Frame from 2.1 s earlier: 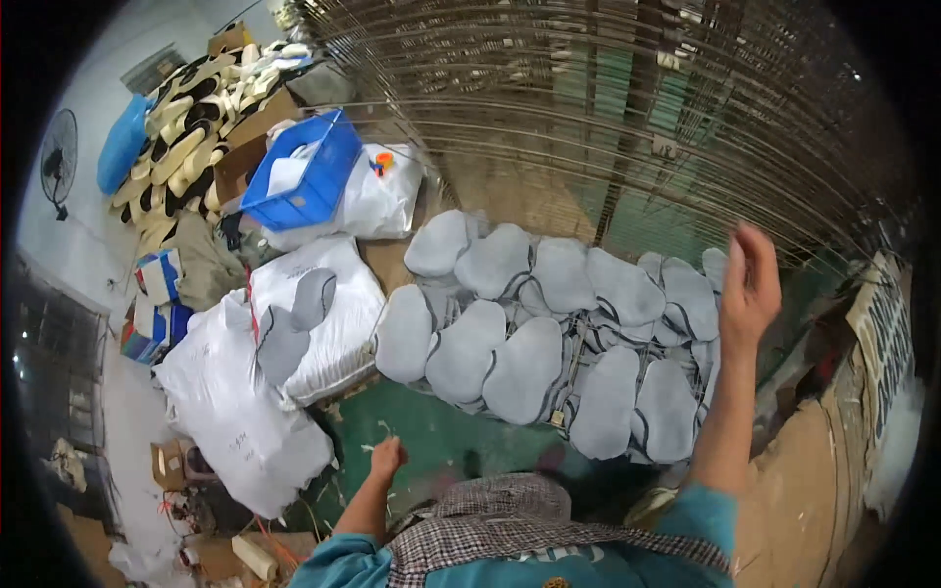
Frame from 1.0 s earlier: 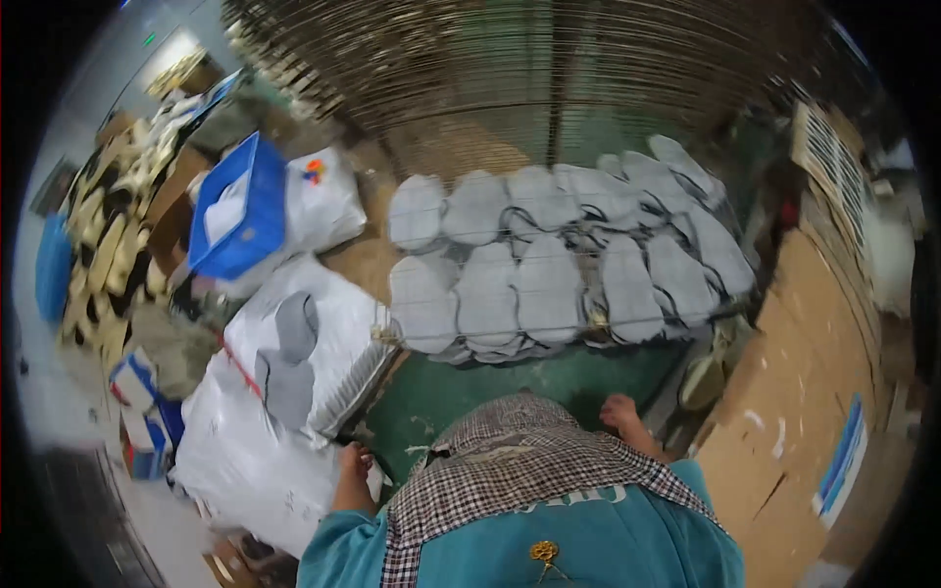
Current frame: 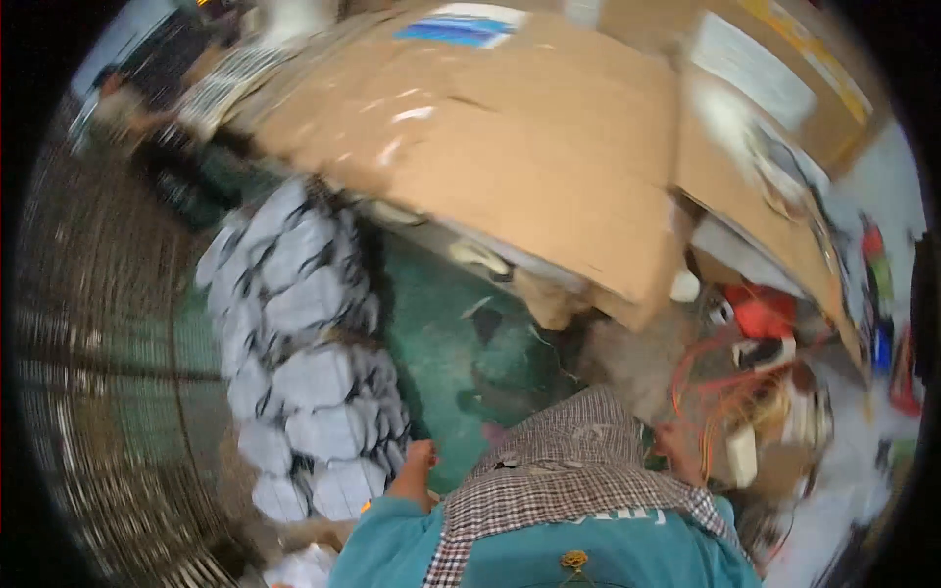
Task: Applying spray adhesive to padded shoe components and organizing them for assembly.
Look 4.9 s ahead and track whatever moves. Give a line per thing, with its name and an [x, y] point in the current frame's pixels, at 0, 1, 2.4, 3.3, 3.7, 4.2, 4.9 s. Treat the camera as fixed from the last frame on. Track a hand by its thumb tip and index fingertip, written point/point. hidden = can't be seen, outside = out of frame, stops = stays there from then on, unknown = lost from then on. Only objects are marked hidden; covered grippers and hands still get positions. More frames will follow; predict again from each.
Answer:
metal spray gun with green collar: hidden [805, 228] [877, 297] [892, 265] [896, 227] [893, 223] [902, 249]
left hand: [431, 442]/[431, 445] [694, 304]/[682, 313] [725, 266]/[720, 275] [659, 285]/[657, 289] [642, 297]/[639, 308] [641, 306]/[640, 310] [696, 292]/[689, 293]
right hand: [656, 427]/[654, 436] [806, 248]/[812, 239] [877, 305]/[875, 291] [892, 280]/[890, 255] [896, 240]/[893, 217] [894, 234]/[890, 213] [903, 258]/[900, 239]

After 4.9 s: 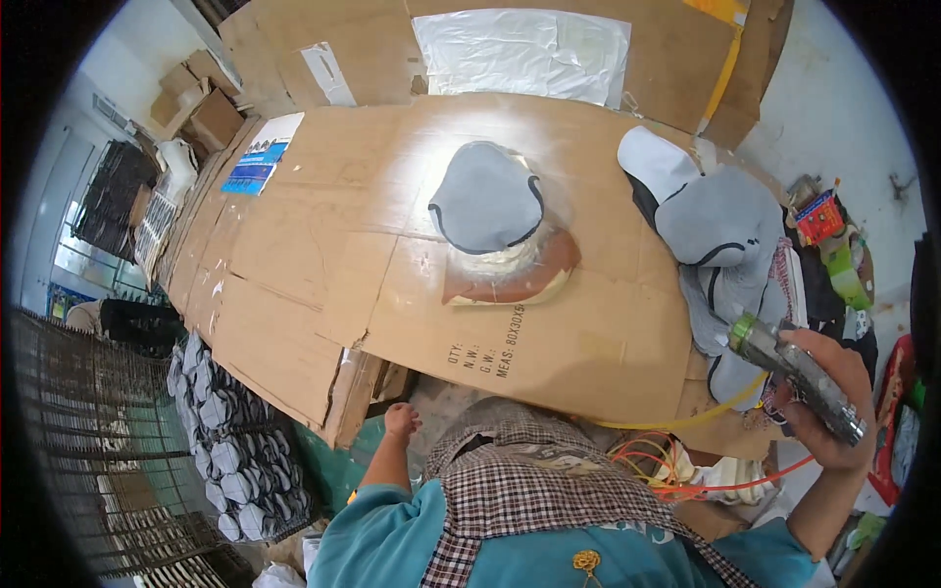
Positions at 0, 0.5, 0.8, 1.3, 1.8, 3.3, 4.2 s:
metal spray gun with green collar: [795, 373] [789, 407] [751, 356] [800, 305] [833, 298] [550, 406] [532, 492]
gray padded shoe piece with black trim: [487, 198] [487, 198] [487, 198] [487, 198] [487, 198] [289, 380] [290, 388]
left hand: [410, 406]/[410, 405] [403, 420]/[405, 419] [401, 424]/[404, 424] [364, 348]/[367, 346] [459, 246]/[457, 252] [314, 391]/[318, 390] [374, 404]/[380, 404]
right hand: [788, 408]/[795, 333] [774, 447]/[788, 374] [726, 423]/[753, 300] [793, 368]/[802, 267] [830, 349]/[838, 267] [539, 438]/[553, 378] [519, 522]/[540, 466]

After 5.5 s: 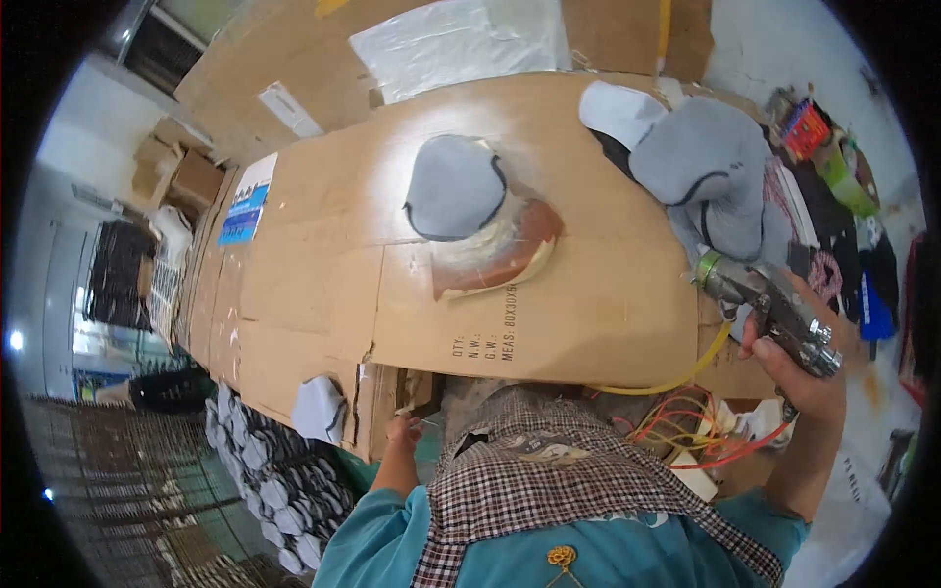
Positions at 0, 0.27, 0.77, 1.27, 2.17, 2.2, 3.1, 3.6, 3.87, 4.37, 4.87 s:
metal spray gun with green collar: [770, 309] [788, 358] [802, 398] [785, 391] [785, 309] [779, 323] [813, 272] [741, 311] [663, 336] [541, 350] [564, 384]
gray padded shoe piece with black trim: [454, 188] [454, 188] [454, 188] [454, 188] [454, 188] [454, 188] [454, 188] [441, 198] [360, 245] [261, 307] [317, 340]
left hand: [406, 412]/[408, 413] [410, 402]/[411, 403] [424, 410]/[429, 412] [429, 422]/[433, 421] [389, 374]/[393, 374] [387, 363]/[390, 363] [441, 230]/[443, 240] [392, 223]/[394, 229] [285, 257]/[293, 254] [267, 320]/[271, 320] [339, 358]/[345, 350]
right hand: [762, 347]/[760, 275] [778, 399]/[783, 327] [782, 449]/[801, 353] [759, 464]/[789, 336] [770, 406]/[767, 262] [767, 412]/[758, 277] [818, 325]/[800, 234] [735, 342]/[728, 286] [658, 370]/[658, 340] [535, 385]/[543, 353] [543, 424]/[577, 367]

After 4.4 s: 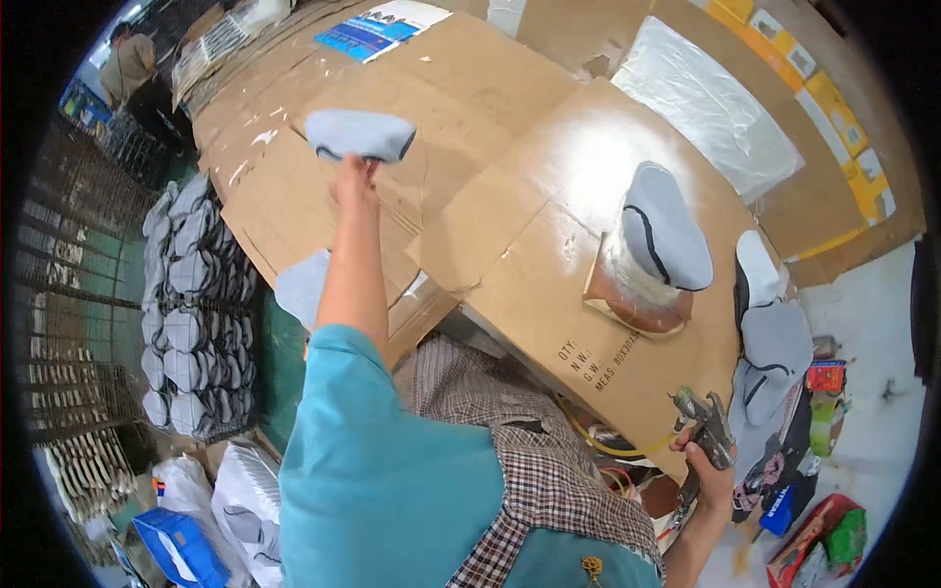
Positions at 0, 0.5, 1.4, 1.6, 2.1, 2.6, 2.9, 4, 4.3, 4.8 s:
metal spray gun with green collar: [706, 425] [735, 462] [750, 485] [767, 451] [802, 430] [793, 471] [784, 497] [815, 509] [836, 487] [850, 463]
gray padded shoe piece with black trim: [360, 135] [366, 210] [351, 209] stops
left hand: [361, 156]/[363, 159] [381, 247]/[389, 243] [387, 326]/[393, 328] [387, 351]/[388, 355] [378, 345]/[368, 350] [386, 350]/[376, 348] [427, 331]/[425, 334] [426, 352]/[423, 353] [418, 332]/[422, 336] [583, 263]/[577, 258]
right hand: [691, 446]/[698, 425] [717, 483]/[737, 454] [713, 504]/[753, 456] [741, 475]/[771, 430] [789, 447]/[805, 410] [785, 488]/[798, 455] [775, 515]/[788, 485] [798, 531]/[826, 485] [820, 513]/[845, 463] [841, 482]/[854, 439]

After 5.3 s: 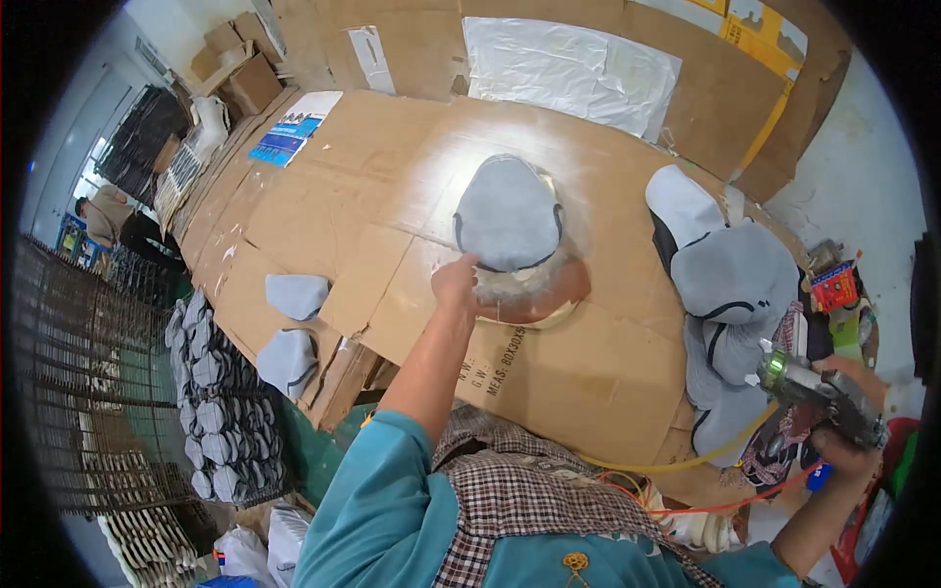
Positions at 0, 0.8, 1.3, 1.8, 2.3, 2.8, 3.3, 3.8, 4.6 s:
metal spray gun with green collar: [823, 394] [729, 390] [598, 397] [554, 416] [500, 482] [477, 496] [601, 397] [744, 419] [709, 527]
gray padded shoe piece with black trim: [507, 215] [405, 227] [300, 207] [328, 248] stops
left hand: [473, 257]/[470, 262] [325, 207]/[331, 213] [290, 213]/[295, 213] [342, 256]/[347, 261] [345, 253]/[345, 260] [317, 281]/[331, 293] [294, 328]/[300, 330] [330, 346]/[328, 343] [345, 336]/[345, 332]
right hand: [818, 432]/[829, 357] [712, 432]/[725, 366] [573, 429]/[604, 378] [526, 453]/[569, 394] [466, 503]/[522, 462] [452, 520]/[491, 473] [581, 436]/[609, 369] [726, 448]/[744, 395] [686, 557]/[715, 511]

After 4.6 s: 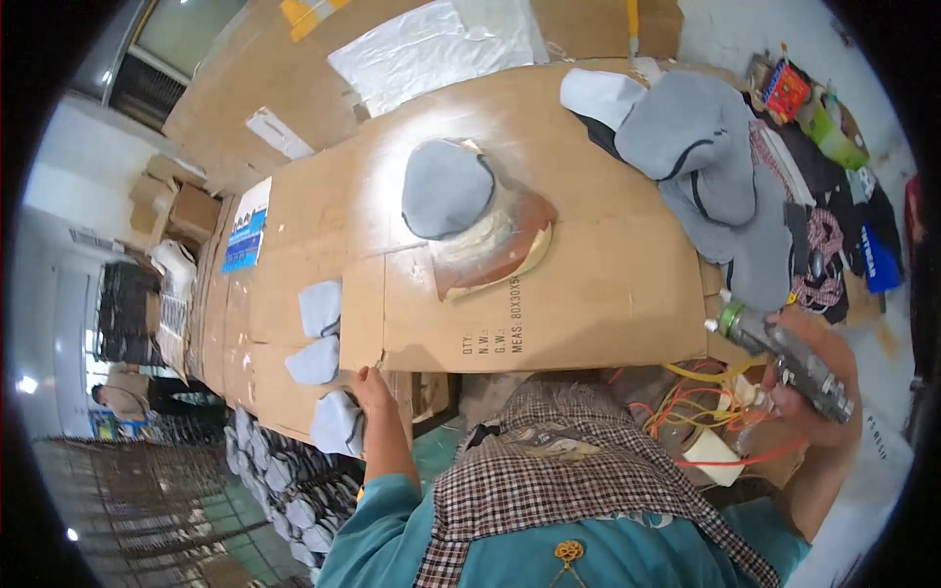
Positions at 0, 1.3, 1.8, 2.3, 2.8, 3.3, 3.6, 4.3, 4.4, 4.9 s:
metal spray gun with green collar: [784, 353] [784, 184] [818, 187] [778, 147] [706, 192] [640, 248] [604, 274] [491, 327] [463, 340] [392, 351]
gray padded shoe piece with black trim: [445, 188] [445, 188] [445, 188] [445, 188] [445, 188] [446, 183] [434, 162] [257, 318] [249, 337] [213, 408]
left hand: [374, 367]/[373, 364] [389, 366]/[388, 361] [445, 240]/[446, 243] [443, 234]/[445, 241] [437, 233]/[438, 238] [436, 237]/[439, 243] [407, 186]/[410, 191] [237, 337]/[241, 343] [230, 351]/[234, 357] [219, 422]/[221, 421]
right hand: [777, 400]/[781, 333] [792, 261]/[761, 165] [824, 222]/[794, 140] [796, 189]/[760, 127] [715, 224]/[691, 180] [641, 273]/[631, 253] [604, 294]/[594, 280] [492, 348]/[489, 330] [465, 362]/[465, 345] [394, 374]/[396, 353]

